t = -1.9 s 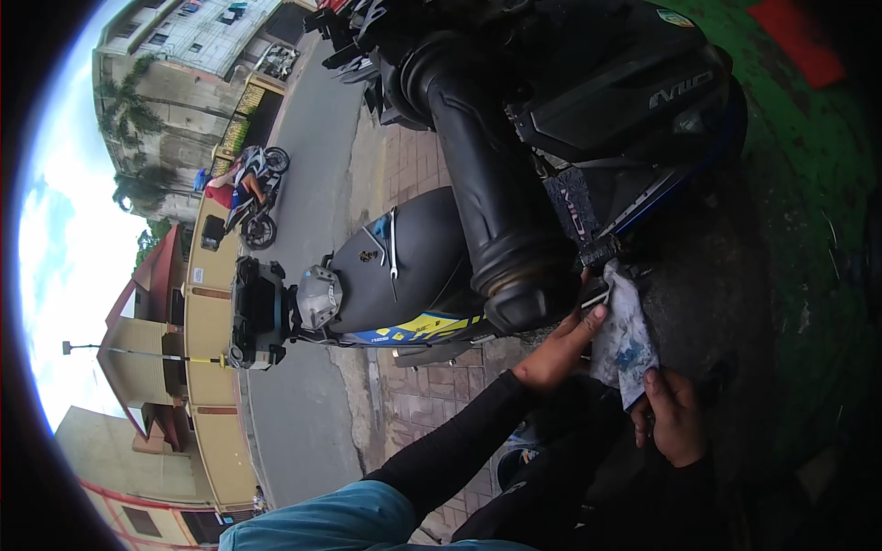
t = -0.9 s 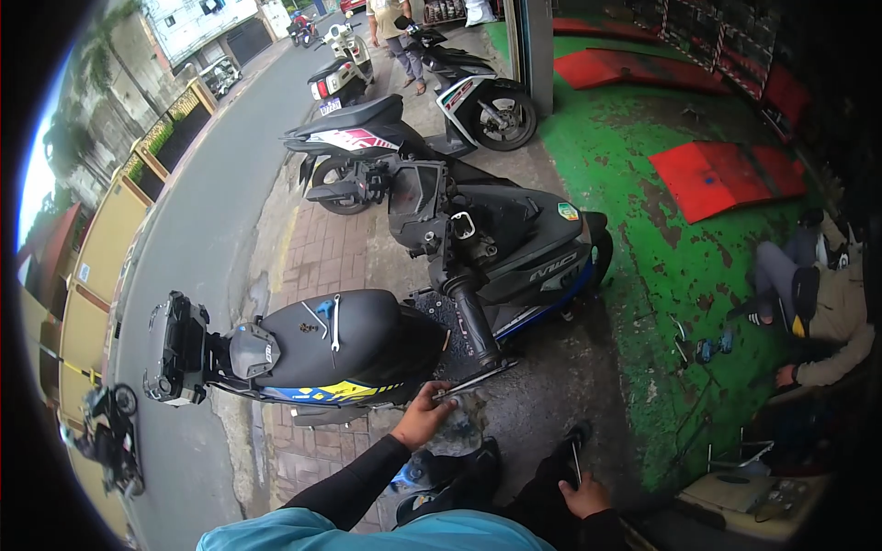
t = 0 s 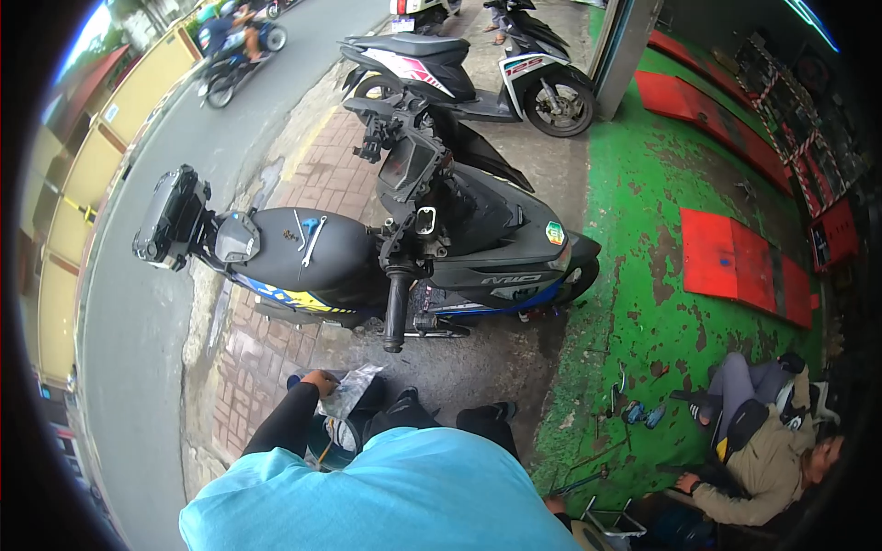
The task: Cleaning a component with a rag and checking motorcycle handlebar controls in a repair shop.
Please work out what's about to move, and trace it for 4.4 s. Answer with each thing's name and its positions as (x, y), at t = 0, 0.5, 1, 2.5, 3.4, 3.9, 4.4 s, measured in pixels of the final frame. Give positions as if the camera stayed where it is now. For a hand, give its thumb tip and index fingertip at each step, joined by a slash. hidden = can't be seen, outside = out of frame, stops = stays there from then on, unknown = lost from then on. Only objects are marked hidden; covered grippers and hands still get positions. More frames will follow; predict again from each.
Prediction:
stained grey rag: (350, 390) (379, 418) (392, 406) (651, 379) (694, 342) (712, 321) (731, 289)
black-handled screwdriver: (574, 468) (621, 465) (619, 427) (645, 443) (680, 315) (723, 295) (731, 253)
left hand: (334, 386)/(336, 383) (356, 416)/(357, 412) (378, 409)/(385, 404) (639, 396)/(648, 367) (681, 320)/(679, 329) (725, 297)/(720, 308) (733, 256)/(731, 265)
right hand: (545, 494)/(549, 488) (610, 473)/(611, 472) (616, 457)/(618, 446) (634, 459)/(639, 453) (685, 370)/(692, 348) (704, 334)/(700, 329) (732, 301)/(727, 312)

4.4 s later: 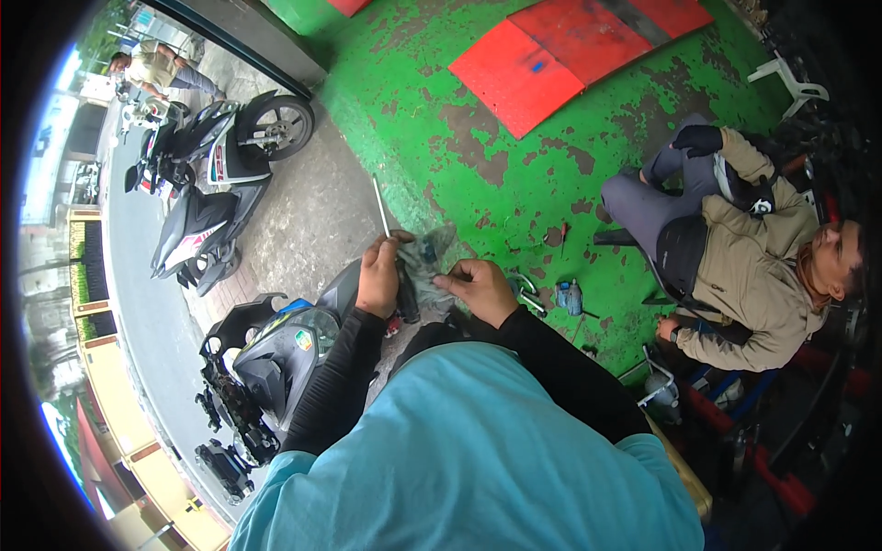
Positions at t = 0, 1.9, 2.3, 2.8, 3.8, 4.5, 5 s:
stained grey rag: (430, 267) (505, 26) (569, 3) outside (659, 6) outside outside
black-handled screwdriver: (389, 237) (502, 3) (518, 21) outside outside outside outside
left hand: (391, 240)/(409, 237) (497, 8)/(497, 11) (526, 33)/(516, 36) outside outside outside outside
right hand: (441, 279)/(455, 284) (684, 77)/(683, 79) (729, 69)/(725, 71) (703, 124)/(697, 127) (763, 92)/(760, 92) (777, 83)/(774, 82) (779, 39)/(777, 42)

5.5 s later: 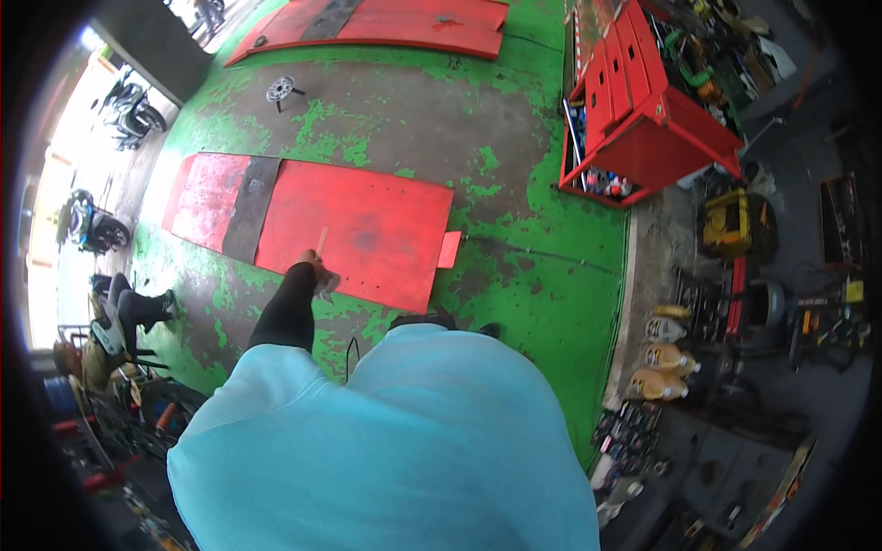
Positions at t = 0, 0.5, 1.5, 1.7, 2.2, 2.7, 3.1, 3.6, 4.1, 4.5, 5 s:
stained grey rag: (327, 282) (335, 251) stops
black-handled screwdriver: (321, 244) (266, 238) (389, 135) (401, 142) (442, 24) outside outside outside outside outside outside
air blow gun: hidden hidden hidden hidden (647, 23) outside outside outside outside outside outside
left hand: (307, 272)/(305, 264) (286, 254)/(272, 247) (392, 134)/(389, 136) (403, 149)/(401, 149) (448, 36)/(449, 31) outside outside outside outside outside outside
right hand: (549, 424)/(544, 423) (602, 304)/(599, 305) (687, 12)/(689, 17) (660, 19)/(664, 23) (650, 24)/(662, 22) outside outside unknown

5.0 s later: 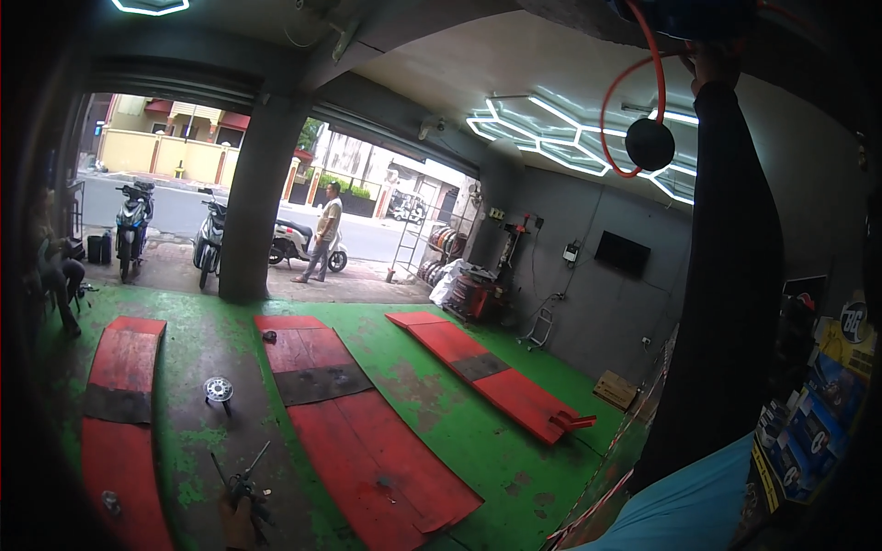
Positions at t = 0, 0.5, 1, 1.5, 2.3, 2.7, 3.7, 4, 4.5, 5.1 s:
black-handled screwdriver: (222, 477) (243, 419) (374, 419) (333, 518) (361, 450) (370, 518) (361, 465) (414, 511) outside (234, 525)
air blow gun: (244, 488) (267, 439) (351, 405) (318, 506) (343, 428) (357, 501) (340, 448) (395, 495) (294, 550) (220, 520)
orange air hose with ball stopper: (649, 138) (637, 194) (505, 356) (475, 469) (490, 451) (478, 434) (487, 434) (491, 452) (422, 481) (448, 491)
left hand: (247, 496)/(251, 488) (259, 455)/(249, 422) (370, 455)/(364, 430) (322, 527)/(316, 521) (348, 493)/(347, 452) (357, 525)/(354, 522) (354, 507)/(348, 466) (395, 524)/(394, 517) outside (242, 547)/(226, 536)
right hand: (696, 32)/(705, 30) (606, 219)/(596, 221) (377, 464)/(363, 468) (632, 280)/(586, 249) (299, 533)/(302, 538) (439, 538)/(440, 529) (339, 539)/(347, 545) outside (643, 252)/(534, 209) (428, 504)/(427, 512)

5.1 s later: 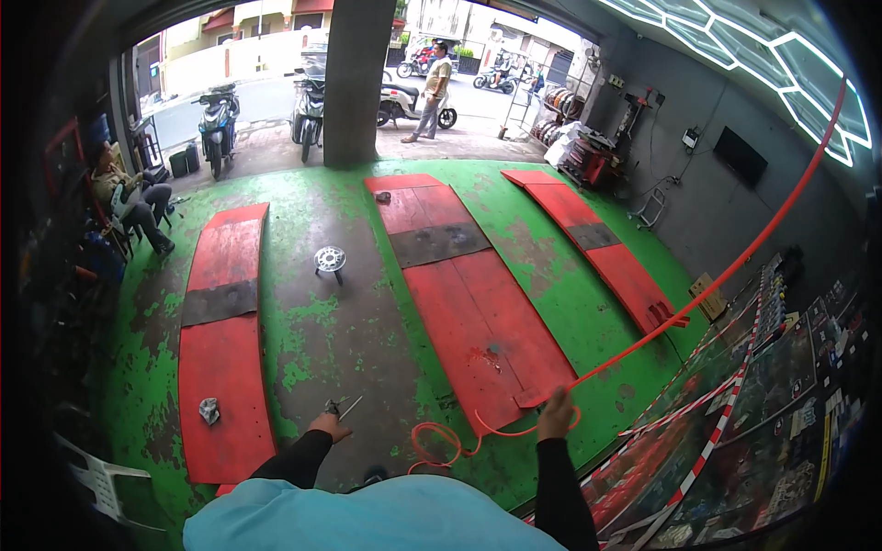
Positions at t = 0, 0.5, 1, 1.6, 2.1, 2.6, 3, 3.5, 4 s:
black-handled screwdriver: (346, 410) (492, 396) (581, 411) (501, 344) (429, 431) (362, 445) (311, 451) (283, 435) (279, 448)
air blow gun: (332, 408) (474, 382) (567, 392) (478, 336) (412, 424) (378, 437) (297, 449) (271, 433) (266, 447)
orange air hose with ball stopper: (586, 377) (571, 406) (575, 385) (470, 415) (457, 435) (451, 433) (449, 432) (447, 443) (445, 451)
left hand: (352, 435)/(336, 424) (488, 437)/(477, 392) (564, 424)/(562, 410) (484, 364)/(477, 358) (419, 441)/(408, 440) (390, 456)/(374, 454) (325, 473)/(300, 465) (297, 452)/(276, 449) (295, 467)/(269, 463)
right hand: (558, 388)/(553, 395) (464, 462)/(470, 467) (463, 491)/(475, 485) (515, 476)/(526, 451) (547, 440)/(560, 422) unknown

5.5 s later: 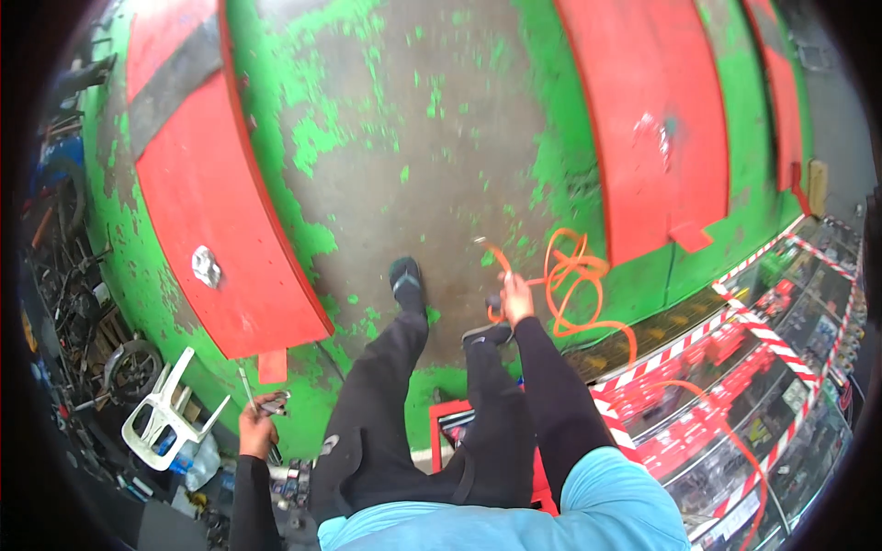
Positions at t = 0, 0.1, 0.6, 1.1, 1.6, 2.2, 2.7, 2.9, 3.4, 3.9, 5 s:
black-handled screwdriver: (251, 397) (250, 395) (149, 339) hidden hidden hidden hidden hidden hidden hidden hidden
air blow gun: (271, 404) (267, 409) (169, 353) hidden hidden hidden hidden hidden hidden hidden hidden
orange air hose with ball stopper: (572, 282) (579, 292) (545, 315) hidden hidden hidden hidden hidden hidden hidden hidden
left hand: (268, 415)/(272, 403) (267, 418)/(268, 404) (175, 374)/(174, 369) unknown
right hand: (507, 274)/(501, 281) (509, 287)/(501, 295) (668, 22)/(633, 1) unknown

